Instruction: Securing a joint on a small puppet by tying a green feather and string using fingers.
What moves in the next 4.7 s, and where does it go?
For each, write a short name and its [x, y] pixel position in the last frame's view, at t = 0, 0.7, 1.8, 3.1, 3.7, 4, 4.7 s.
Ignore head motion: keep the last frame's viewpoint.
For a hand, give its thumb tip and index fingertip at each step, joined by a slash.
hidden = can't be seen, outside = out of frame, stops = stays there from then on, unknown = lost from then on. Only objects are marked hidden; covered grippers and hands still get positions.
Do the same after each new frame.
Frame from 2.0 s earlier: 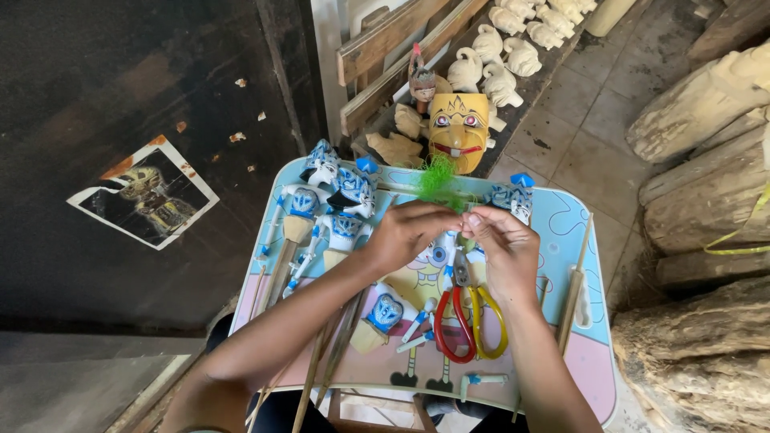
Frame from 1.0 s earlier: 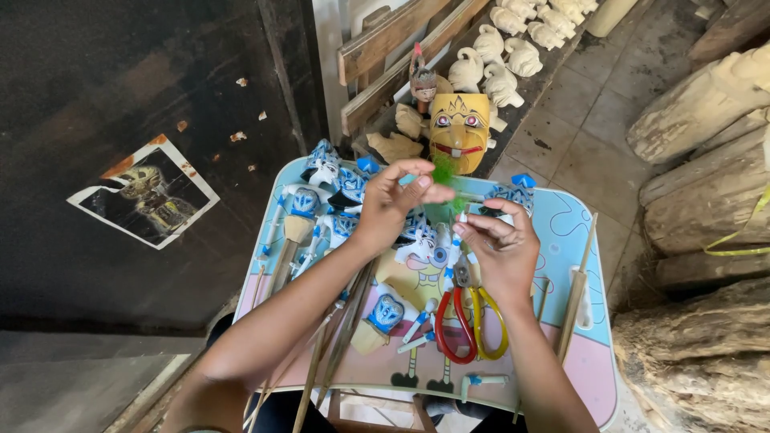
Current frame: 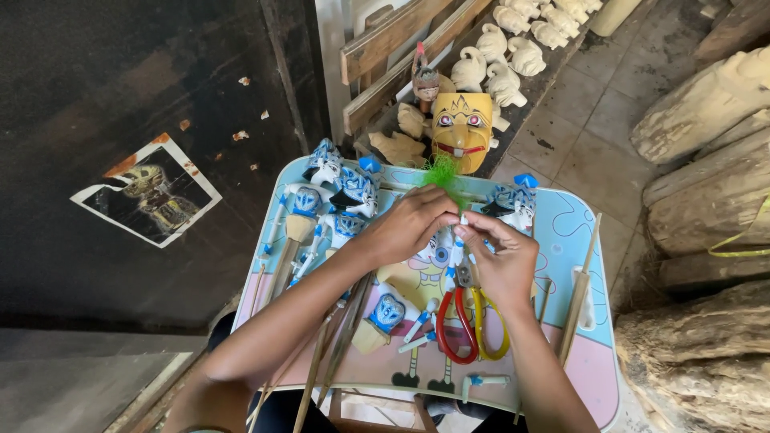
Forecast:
left hand: [459, 216]/[455, 219] [430, 203]/[429, 208] [454, 222]/[461, 215] [455, 234]/[459, 221] [445, 232]/[452, 220] [449, 226]/[460, 206] [461, 211]/[463, 204]
right hand: [460, 228]/[466, 212] [459, 235]/[465, 217] [447, 233]/[460, 217] [451, 229]/[461, 214] [452, 229]/[455, 227] [493, 212]/[490, 219] [474, 219]/[473, 218]

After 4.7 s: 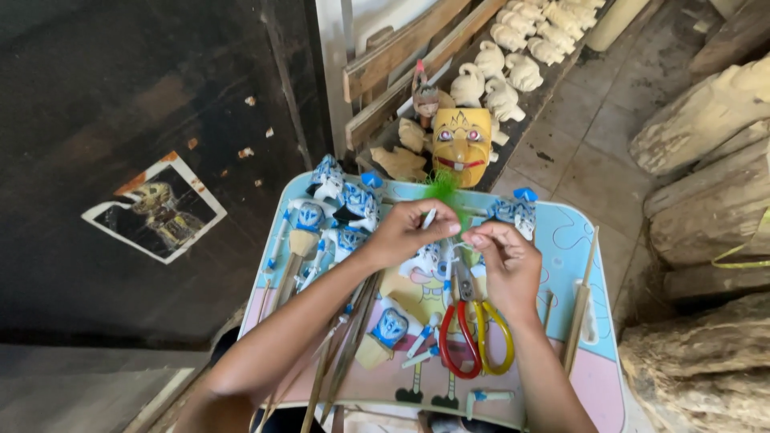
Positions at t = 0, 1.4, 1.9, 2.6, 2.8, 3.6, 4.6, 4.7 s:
small white puppet limb piece: [430, 219] [425, 222] [438, 229] [455, 222] [446, 226] [446, 230] [456, 226] [456, 225]
left hand: [462, 227]/[463, 219] [460, 229]/[461, 227] [449, 238]/[470, 228] [457, 230]/[462, 218] [469, 239]/[474, 221] [463, 233]/[466, 237] [458, 228]/[471, 228] [460, 229]/[471, 223]

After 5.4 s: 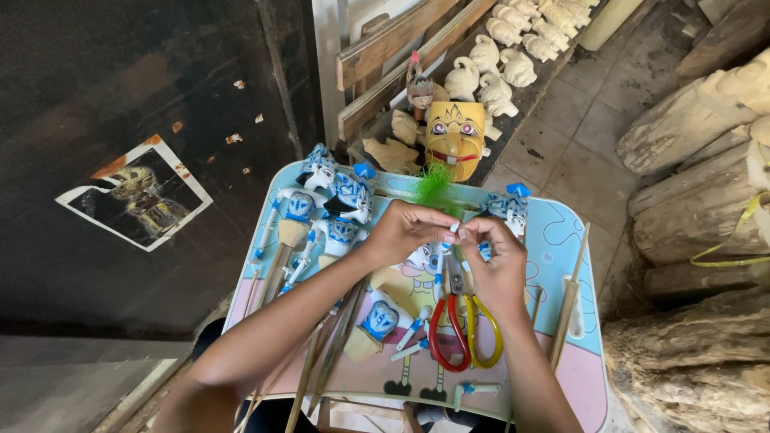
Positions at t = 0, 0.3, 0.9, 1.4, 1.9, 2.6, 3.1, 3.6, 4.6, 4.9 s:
small white puppet limb piece: [454, 227] [455, 228] [455, 228] [455, 228] [455, 229] [455, 228] [455, 225] [439, 217] [448, 224] [447, 220]
left hand: [458, 238]/[462, 220] [458, 239]/[462, 222] [456, 238]/[462, 223] [455, 236]/[461, 224] [455, 237]/[460, 225] [456, 236]/[461, 223] [457, 237]/[464, 223] [458, 222]/[467, 215] [453, 232]/[459, 225] [454, 226]/[462, 224]

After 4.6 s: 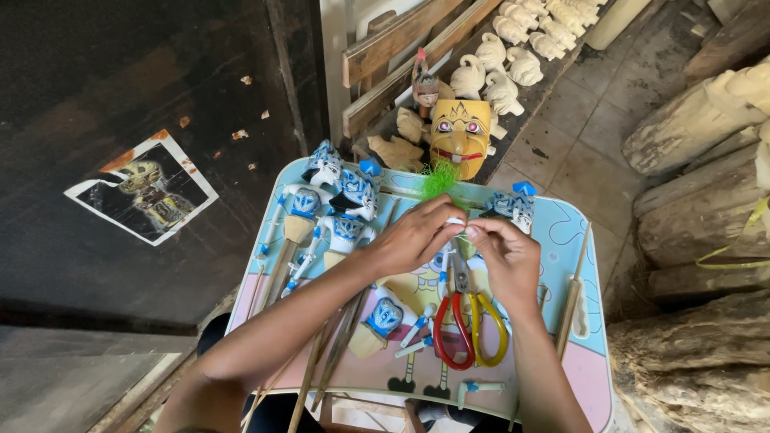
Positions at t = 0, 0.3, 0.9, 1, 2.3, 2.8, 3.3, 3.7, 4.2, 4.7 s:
left hand: [459, 230]/[465, 222] [460, 223]/[468, 221] [463, 230]/[474, 217] [463, 230]/[473, 220] [469, 234]/[475, 227] [466, 231]/[474, 222] [458, 220]/[477, 205] [454, 217]/[466, 216] [459, 218]/[465, 222] [469, 242]/[472, 201]

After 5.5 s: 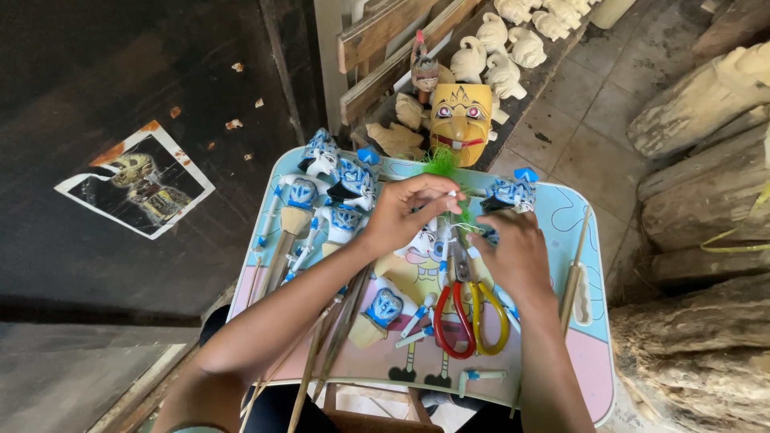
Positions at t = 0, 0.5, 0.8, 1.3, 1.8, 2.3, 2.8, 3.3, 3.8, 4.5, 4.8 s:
white and blue jointed puppet arm with string: [445, 254] [453, 255] [453, 239] [461, 233] [457, 221] [451, 229] [484, 212] [496, 209] stops
small white puppet limb piece: [451, 195] [442, 193] [428, 201] [434, 209] [427, 206] [420, 199] [442, 202] [450, 194] hidden hidden hidden
left hand: [460, 203]/[464, 189] [452, 195]/[457, 182] [455, 203]/[458, 188] [464, 241]/[467, 213] [467, 232]/[465, 206] [461, 216]/[452, 194] [440, 213]/[454, 204] [446, 202]/[464, 189] [455, 211]/[467, 215] [456, 219]/[464, 229] [454, 214]/[457, 233]
right hand: [470, 236]/[478, 220] [472, 224]/[472, 221] [479, 219]/[479, 216] [499, 211]/[498, 210] [507, 207]/[498, 205] [445, 240]/[454, 230] [478, 213]/[486, 205] [490, 208]/[497, 196] [488, 210]/[492, 201] [487, 215]/[489, 203] [492, 215]/[492, 204]

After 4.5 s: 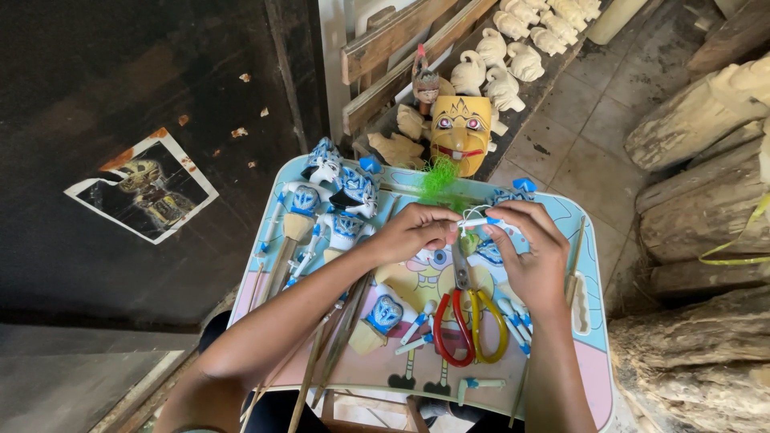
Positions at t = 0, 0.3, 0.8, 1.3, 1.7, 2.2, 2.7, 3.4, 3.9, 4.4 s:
white and blue jointed puppet arm with string: [491, 221] [494, 223] [471, 248] [463, 239] [472, 234] [457, 235] [444, 245] stops
left hand: [456, 226]/[464, 237] [454, 222]/[457, 240] [450, 210]/[464, 214] [461, 222]/[471, 211] [455, 222]/[464, 213] [459, 218]/[470, 212] [451, 208]/[464, 217] [451, 209]/[467, 210] [457, 213]/[472, 216] [460, 212]/[474, 217]
right hand: [486, 222]/[488, 212] [491, 223]/[492, 212] [482, 238]/[477, 236] [471, 226]/[467, 226] [471, 227]/[465, 223] [462, 229]/[464, 225] [460, 235]/[467, 227] [467, 227]/[465, 225] stops

